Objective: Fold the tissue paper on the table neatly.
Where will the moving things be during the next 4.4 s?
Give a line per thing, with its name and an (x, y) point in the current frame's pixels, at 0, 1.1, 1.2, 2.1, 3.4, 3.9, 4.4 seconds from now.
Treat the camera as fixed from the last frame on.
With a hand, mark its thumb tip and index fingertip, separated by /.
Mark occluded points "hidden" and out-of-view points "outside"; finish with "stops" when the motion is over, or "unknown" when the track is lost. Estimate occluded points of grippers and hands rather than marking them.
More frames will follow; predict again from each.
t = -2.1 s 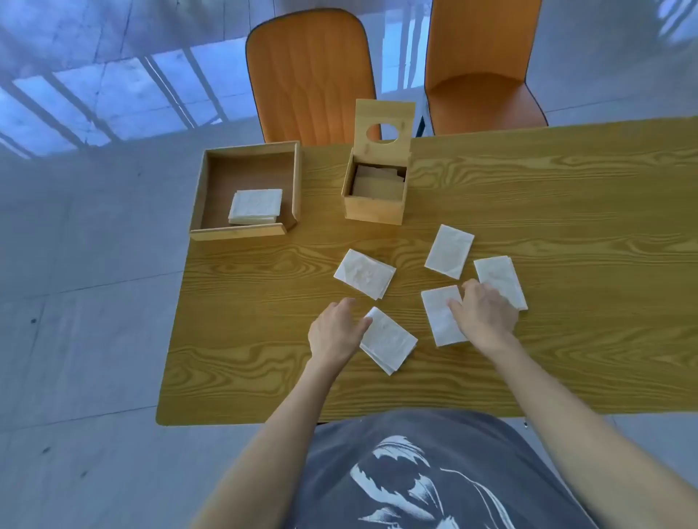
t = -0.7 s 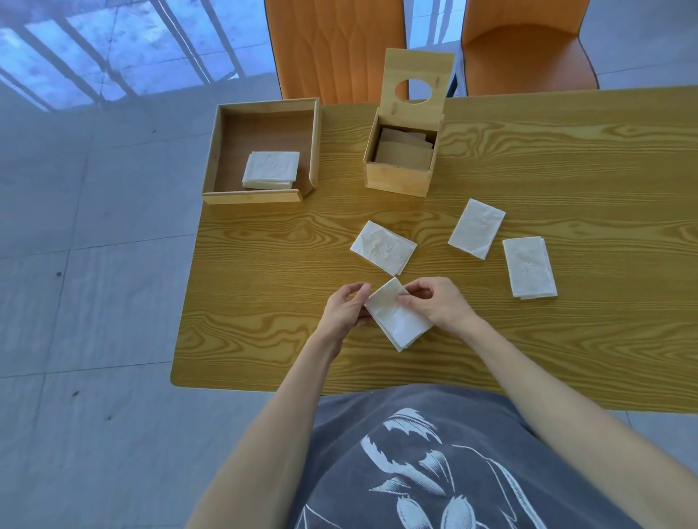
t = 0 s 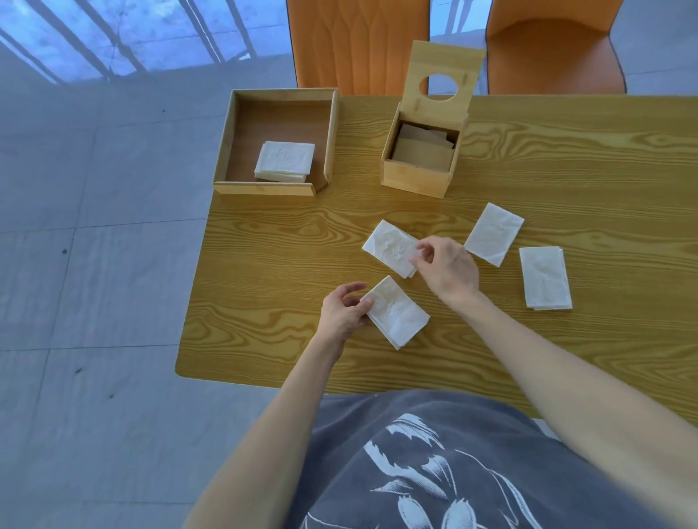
folded white tissue: (393, 248) (417, 276) (409, 293) (399, 302) (401, 294) hidden hidden
folded white tissue: (494, 233) (494, 233) (494, 233) (494, 233) (453, 257) (403, 280) (400, 292)
left hand: (374, 298)/(367, 287) (370, 297)/(364, 287) (371, 296)/(366, 287) (381, 296)/(371, 281) (383, 286)/(373, 273) (378, 281)/(375, 275) (388, 284)/(377, 276)
right hand: (411, 252)/(419, 246) (427, 281)/(427, 279) (421, 296)/(420, 293) (435, 272)/(452, 260) (463, 265)/(482, 248) (419, 281)/(418, 278) (415, 290)/(420, 290)

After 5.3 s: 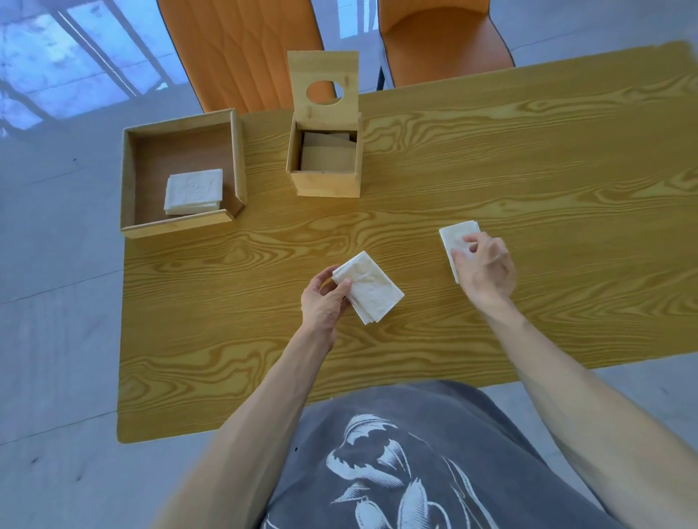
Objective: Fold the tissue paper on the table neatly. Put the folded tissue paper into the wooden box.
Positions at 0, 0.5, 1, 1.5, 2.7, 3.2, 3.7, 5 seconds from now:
folded white tissue: (461, 247) (458, 249) (390, 256) (360, 292) (350, 286) (350, 275) (327, 160) (326, 158)
left hand: (350, 282)/(340, 270) (350, 285)/(341, 274) (344, 285)/(338, 277) (338, 287)/(337, 279) (331, 300)/(331, 279) (328, 280)/(325, 265) (298, 143)/(296, 140) (299, 143)/(288, 138)
right hand: (458, 249)/(468, 240) (459, 256)/(482, 244) (397, 255)/(399, 249) (368, 286)/(370, 284) (366, 288)/(362, 271) (364, 273)/(364, 261) (343, 150)/(346, 140) (335, 132)/(341, 123)

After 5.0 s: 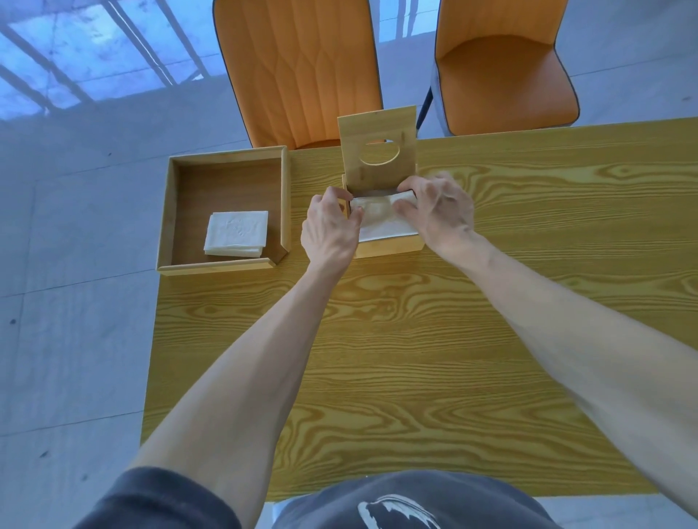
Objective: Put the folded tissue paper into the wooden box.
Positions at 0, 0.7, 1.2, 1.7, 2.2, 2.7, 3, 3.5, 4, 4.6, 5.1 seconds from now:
stack of folded white tissues: (237, 233) (237, 233) (237, 233) (232, 231) (229, 232) (221, 236) (213, 228) (214, 226) (215, 229) (301, 208) (388, 204)
left hand: (360, 203)/(347, 195) (339, 200)/(334, 203) (220, 233)/(219, 232) (210, 221)/(193, 214) (220, 229)/(215, 230) (216, 241)/(213, 228) (210, 240)/(205, 222) (214, 244)/(217, 226) (214, 242)/(218, 232) (293, 211)/(275, 198) (354, 189)/(352, 187)
right hand: (401, 194)/(406, 182) (384, 200)/(388, 197) (267, 208)/(276, 215) (243, 230)/(253, 231) (250, 237)/(257, 252) (248, 227)/(237, 194) (245, 228)/(239, 216) (249, 230)/(241, 215) (257, 225)/(253, 216) (338, 202)/(340, 182) (415, 186)/(420, 186)

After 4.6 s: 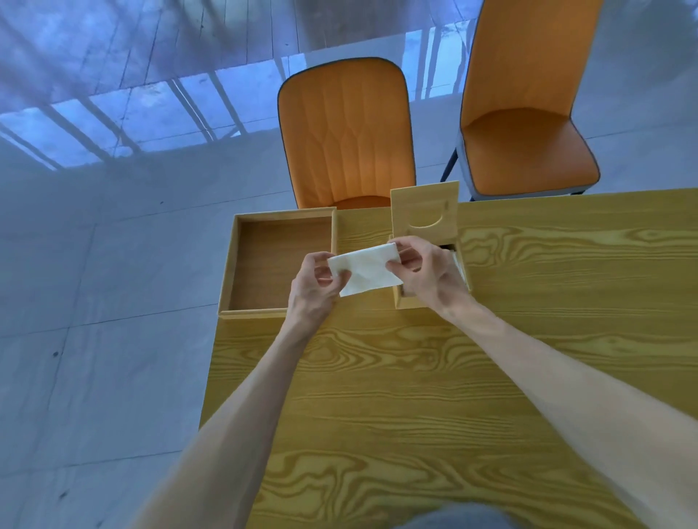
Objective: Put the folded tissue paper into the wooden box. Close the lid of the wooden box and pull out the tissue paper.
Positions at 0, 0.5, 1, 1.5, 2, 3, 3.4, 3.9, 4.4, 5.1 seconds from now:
stack of folded white tissues: (366, 269) (441, 268) (444, 268) (447, 267) (447, 267) (447, 267) (447, 267) (447, 267) (447, 267) hidden
wooden box lid with oval hole: (425, 214) (425, 214) (425, 214) (425, 214) (426, 216) (432, 254) (431, 262) stops
left hand: (349, 267)/(332, 256) (402, 250)/(399, 247) (403, 257)/(394, 248) (409, 238)/(392, 212) (394, 184)/(386, 209) (408, 270)/(396, 254) (409, 285)/(391, 267) (409, 288)/(390, 262) (422, 283)/(392, 260) (419, 281)/(390, 258)
right hand: (390, 262)/(391, 243) (456, 248)/(460, 247) (454, 251)/(463, 246) (453, 241)/(460, 204) (470, 180)/(455, 212) (462, 263)/(463, 249) (458, 270)/(466, 253) (456, 275)/(465, 256) (419, 259)/(433, 251) (435, 256)/(430, 260)

